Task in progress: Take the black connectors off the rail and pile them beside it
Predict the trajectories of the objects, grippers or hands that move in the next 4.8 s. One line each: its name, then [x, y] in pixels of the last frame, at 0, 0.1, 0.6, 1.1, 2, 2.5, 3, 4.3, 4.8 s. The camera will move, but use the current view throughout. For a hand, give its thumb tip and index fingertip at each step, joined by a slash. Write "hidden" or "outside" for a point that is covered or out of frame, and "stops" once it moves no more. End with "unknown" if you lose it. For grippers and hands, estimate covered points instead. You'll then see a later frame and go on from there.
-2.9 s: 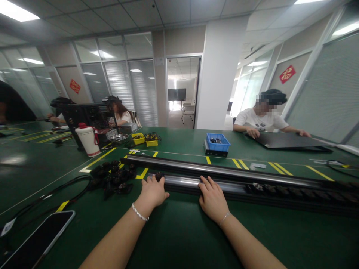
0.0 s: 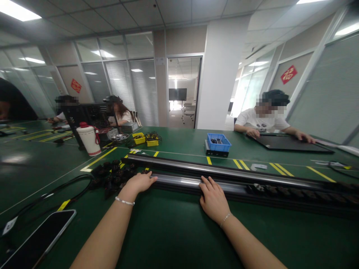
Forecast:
black connector: [259, 188] [259, 188] [259, 188] [259, 188] [247, 185] [242, 183] [238, 183] [227, 183] [219, 185]
left hand: [157, 177]/[152, 172] [157, 177]/[151, 172] [141, 168]/[134, 163] [138, 169]/[134, 165] [173, 181]/[173, 173] [173, 180]/[173, 173] unknown
right hand: [204, 196]/[198, 187] [204, 195]/[198, 187] [204, 196]/[198, 186] [203, 195]/[198, 186] [235, 185]/[238, 179] [240, 185]/[241, 181] [238, 184]/[237, 180] [226, 183]/[227, 179] [220, 185]/[219, 179]

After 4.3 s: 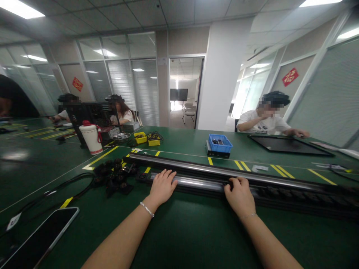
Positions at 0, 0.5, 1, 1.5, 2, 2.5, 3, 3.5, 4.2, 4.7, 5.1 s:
black connector: [231, 184] [223, 185] [219, 184] [214, 184] [207, 183] [202, 182] [194, 180] [193, 179] [191, 179] [188, 178] [186, 178]
right hand: [230, 184]/[230, 179] [223, 185]/[222, 179] [222, 187]/[219, 181] [220, 190]/[215, 184] [214, 195]/[207, 186] [210, 198]/[202, 182] [204, 200]/[197, 183] [206, 202]/[200, 204] [209, 195]/[203, 184] [209, 194]/[204, 187] [209, 194]/[205, 187]

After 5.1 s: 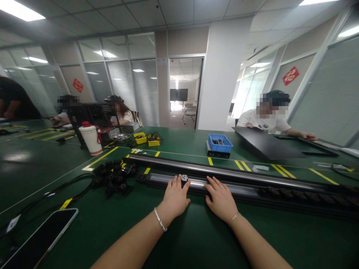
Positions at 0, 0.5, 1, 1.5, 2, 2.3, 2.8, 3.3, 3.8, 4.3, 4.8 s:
black connector: [185, 179] [181, 179] [175, 178] [175, 178] [167, 177] [166, 177] [159, 176] [154, 175] [151, 174] [150, 174] [143, 172]
left hand: [190, 201]/[190, 180] [188, 200]/[186, 179] [186, 197]/[179, 178] [187, 195]/[179, 178] [178, 196]/[173, 178] [176, 195]/[171, 178] [171, 190]/[166, 177] [166, 187]/[161, 176] [162, 184]/[158, 175] [160, 182]/[156, 175] [158, 180]/[152, 175]

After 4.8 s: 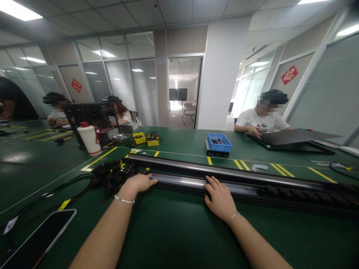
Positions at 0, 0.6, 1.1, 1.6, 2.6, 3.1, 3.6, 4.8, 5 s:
black connector: [141, 172] [134, 170] hidden hidden hidden hidden hidden hidden hidden
black connector: [273, 191] [273, 191] [273, 191] [273, 191] [256, 184] [250, 185] [237, 184] [219, 183] [215, 183]
left hand: [157, 180]/[151, 175] [148, 174]/[140, 170] [138, 168]/[129, 166] [180, 183]/[181, 174] [180, 183]/[181, 176] [180, 184]/[181, 176] [180, 184]/[181, 176] [179, 189]/[178, 184] [179, 189]/[178, 184]
right hand: [208, 195]/[203, 188] [207, 195]/[203, 188] [208, 194]/[203, 188] [206, 194]/[202, 186] [250, 186]/[251, 181] [250, 185]/[251, 180] [238, 184]/[237, 181] [219, 185]/[218, 176] [217, 185]/[215, 177]

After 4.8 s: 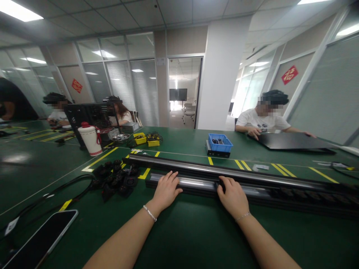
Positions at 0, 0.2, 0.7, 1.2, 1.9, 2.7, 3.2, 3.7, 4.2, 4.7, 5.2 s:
black connector: [221, 184] [217, 184] [212, 185] [205, 183] [201, 182] [191, 181] [189, 180] [189, 179] [188, 179] [180, 178] [176, 178]
left hand: [181, 190]/[179, 184] [181, 190]/[179, 184] [182, 190]/[181, 177] [182, 189]/[182, 177] [182, 189]/[182, 176] [182, 190]/[182, 173] [182, 191]/[184, 174] [188, 195]/[194, 179] [186, 193]/[193, 182] [182, 194]/[185, 180] [177, 198]/[181, 180]
right hand: [221, 185]/[219, 177] [219, 186]/[216, 177] [214, 189]/[212, 180] [211, 194]/[206, 182] [210, 197]/[203, 184] [202, 204]/[191, 188] [204, 203]/[190, 186] [204, 203]/[190, 185] [205, 200]/[194, 186] stops

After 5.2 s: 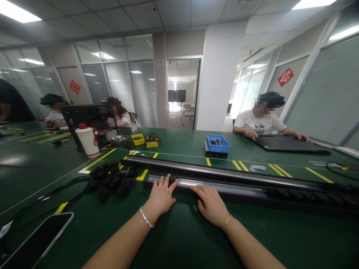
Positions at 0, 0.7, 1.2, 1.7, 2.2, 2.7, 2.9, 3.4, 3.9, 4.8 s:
black connector: [172, 179] [173, 179] [168, 178] [162, 177] [155, 176] [151, 177] [152, 176] [149, 176] [144, 175] [135, 173]
left hand: [174, 199]/[177, 181] [176, 197]/[180, 180] [172, 199]/[175, 180] [166, 197]/[169, 180] [160, 194]/[161, 178] [157, 191]/[158, 177] [158, 190]/[158, 178] [157, 179]/[158, 180] [150, 177]/[152, 179] [142, 173]/[144, 175]
right hand: [202, 202]/[191, 188] [205, 197]/[197, 184] [205, 197]/[198, 186] unknown

